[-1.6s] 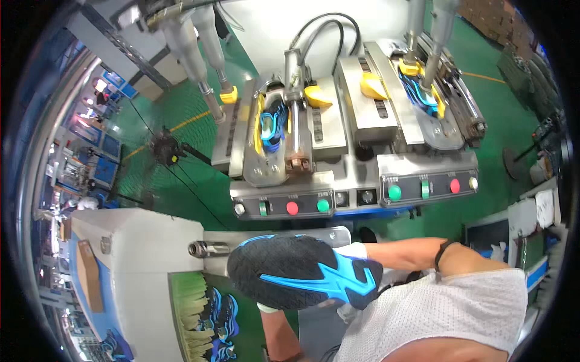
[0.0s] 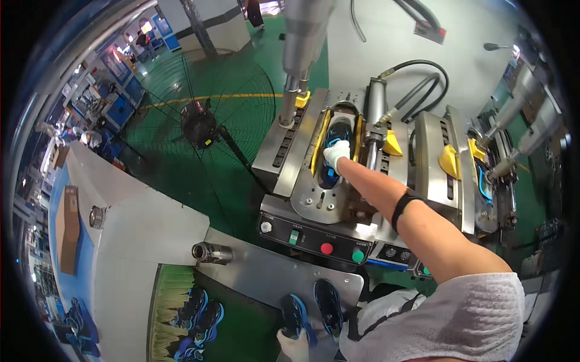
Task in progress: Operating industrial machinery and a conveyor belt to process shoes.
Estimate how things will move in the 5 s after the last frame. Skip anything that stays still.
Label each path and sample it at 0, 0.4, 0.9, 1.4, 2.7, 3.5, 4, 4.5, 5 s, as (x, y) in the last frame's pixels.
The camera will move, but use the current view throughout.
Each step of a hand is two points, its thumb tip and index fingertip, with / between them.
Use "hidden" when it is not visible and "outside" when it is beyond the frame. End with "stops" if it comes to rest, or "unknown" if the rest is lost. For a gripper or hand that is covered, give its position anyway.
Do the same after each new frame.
black and blue sneaker: (295, 319) (309, 331) (312, 325) (306, 325) (523, 300) hidden hidden hidden (522, 311)
black and blue sneaker: (334, 156) (326, 163) (326, 144) stops
black and blue sneaker: (188, 350) (188, 350) (188, 350) (188, 350) (188, 350) (188, 350) outside outside (416, 331)
left hand: (307, 325)/(286, 322) (324, 345)/(302, 346) (328, 344)/(307, 342) (319, 345)/(301, 337) (523, 312)/(530, 296) outside outside outside (403, 324)/(409, 307)
right hand: (338, 140)/(340, 140) (311, 153)/(318, 152) (356, 279)/(348, 260) (325, 323)/(335, 308) unknown

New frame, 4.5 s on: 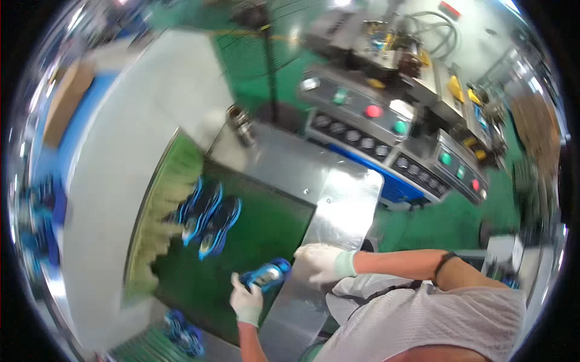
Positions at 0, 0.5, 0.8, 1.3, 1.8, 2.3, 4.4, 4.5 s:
black and blue sneaker: (478, 116) (478, 116) (478, 116) (478, 116) (465, 114) (472, 115) (350, 207) (350, 207)
black and blue sneaker: (266, 276) (462, 184) (504, 182) (513, 184) (510, 188) (514, 171) (483, 108) (483, 108)
black and blue sneaker: (220, 226) (220, 226) hidden hidden hidden hidden (284, 239) (299, 236)
left hand: (253, 284)/(235, 273) (457, 159)/(462, 132) (483, 138)/(480, 118) (484, 112)/(477, 97) (468, 113)/(458, 95) (471, 110)/(468, 109) (285, 237)/(273, 237) (302, 236)/(290, 236)
right hand: (316, 273)/(303, 253) (454, 202)/(447, 198) (497, 199)/(492, 189) (507, 201)/(501, 196) (505, 201)/(497, 198) (503, 190)/(503, 183) (393, 220)/(392, 203) (388, 215)/(385, 201)

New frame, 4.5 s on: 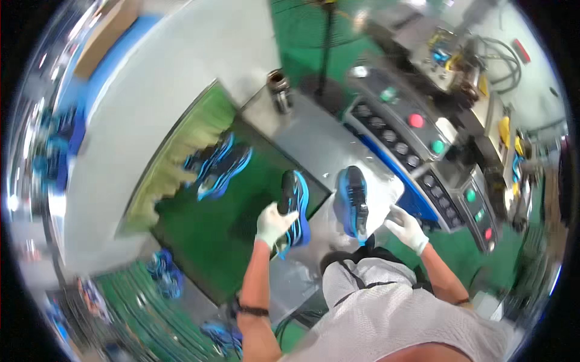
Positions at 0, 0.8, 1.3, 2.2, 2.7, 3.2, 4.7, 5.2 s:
black and blue sneaker: (441, 54) (441, 54) (425, 53) (414, 60) (429, 69) (437, 44) stops
black and blue sneaker: (353, 203) (353, 203) (353, 203) (353, 203) (353, 203) (353, 203) outside outside
black and blue sneaker: (293, 213) (484, 159) (484, 168) (313, 202) (326, 217) (339, 203) (475, 325) (469, 341)
left hand: (296, 214)/(284, 210) (435, 57)/(428, 43) (427, 51)/(415, 35) (326, 206)/(310, 203) (346, 229)/(325, 231) (350, 230)/(326, 222) (478, 334)/(488, 328) (434, 271)/(430, 265)
right hand: (387, 224)/(390, 208) (505, 187)/(489, 161) (509, 181)/(500, 160) (411, 50)/(418, 53) (433, 62)/(434, 56) (379, 191)/(381, 170) outside (466, 309)/(468, 304)

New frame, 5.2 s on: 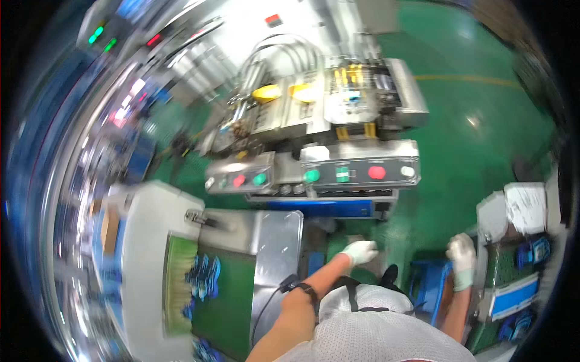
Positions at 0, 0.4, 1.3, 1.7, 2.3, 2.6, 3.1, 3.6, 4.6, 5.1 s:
black and blue sneaker: (341, 92) (341, 92) (341, 92) (341, 92) (341, 92) (341, 92) (347, 97) (334, 99) (261, 245) (261, 240)
black and blue sneaker: (188, 310) (188, 310) (188, 311) (200, 318) (241, 231) (330, 180) (392, 147) (376, 137) (333, 98) (333, 98)
left hand: (374, 253)/(371, 250) (231, 307)/(232, 308) (187, 318)/(185, 321) (205, 322)/(204, 322) (253, 236)/(248, 217) (273, 158)/(267, 143) (345, 98)/(327, 94) (324, 102)/(325, 99) (275, 259)/(259, 257) (220, 267)/(213, 264)
right hand: (456, 250)/(459, 243) (326, 267)/(330, 253) (282, 268)/(288, 260) (266, 285)/(272, 275) (260, 249)/(264, 229) (341, 205)/(347, 184) (397, 170)/(396, 167) (380, 156)/(391, 149) (315, 148)/(317, 126) (312, 211)/(322, 191)

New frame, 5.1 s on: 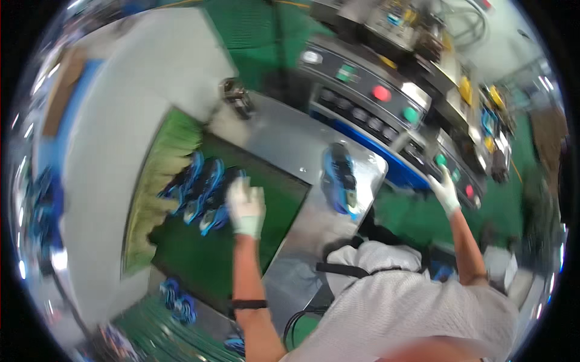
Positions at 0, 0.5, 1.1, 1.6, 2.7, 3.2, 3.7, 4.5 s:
black and blue sneaker: (394, 16) (394, 16) (394, 16) (394, 16) (382, 20) (304, 181) (315, 202) (322, 202)
black and blue sneaker: (222, 201) (251, 203) (304, 205) (441, 133) (457, 67) (383, 34) (390, 34) (390, 26)
left hand: (256, 190)/(244, 181) (228, 192)/(218, 178) (301, 210)/(289, 196) (396, 85)/(389, 71) (363, 38)/(337, 21) (308, 207)/(284, 206) (333, 220)/(309, 223) (334, 223)/(312, 214)
right hand: (428, 178)/(438, 163) (451, 114)/(446, 106) (408, 183)/(394, 184) (464, 165)/(435, 149) (461, 87)/(447, 77) (365, 29)/(367, 30) (372, 25)/(370, 28) (342, 202)/(347, 181)

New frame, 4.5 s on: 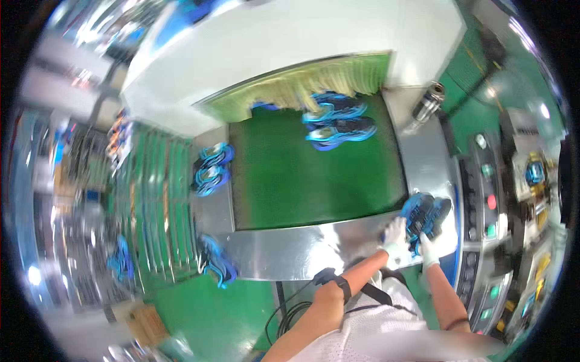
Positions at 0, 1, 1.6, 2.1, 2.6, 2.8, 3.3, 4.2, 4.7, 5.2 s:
black and blue sneaker: (416, 217) outside outside hidden hidden hidden hidden outside stops
black and blue sneaker: (435, 220) outside outside hidden hidden hidden hidden outside outside hidden
black and blue sneaker: (532, 284) (532, 284) (532, 284) (532, 284) (532, 284) (532, 284) (532, 284) (532, 284) (532, 284) (522, 270)
black and blue sneaker: (265, 107) (265, 107) (265, 107) (265, 107) (265, 107) (271, 111) (269, 127) (489, 275) (496, 322) (480, 344)
left hand: (402, 239)/(398, 218) outside outside (412, 202)/(409, 203) (293, 151)/(280, 140) (265, 104)/(251, 97) (264, 124)/(260, 122) (507, 266)/(501, 265) (497, 341)/(500, 338) (524, 278)/(534, 263)
right hand: (421, 233)/(435, 225) outside outside (418, 314)/(421, 310) (424, 303)/(425, 303) (433, 288)/(434, 287) (425, 262)/(428, 259) (485, 294)/(492, 277) (487, 330)/(486, 326) outside/(476, 348)

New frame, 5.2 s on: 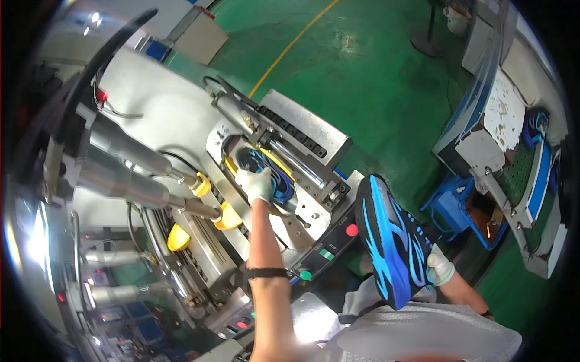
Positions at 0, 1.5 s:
black and blue sneaker: (268, 176) (329, 333)
black and blue sneaker: (392, 242) (270, 239)
left hand: (268, 168)/(244, 170) (338, 337)/(326, 337)
right hand: (424, 257)/(403, 231) (333, 281)/(306, 277)

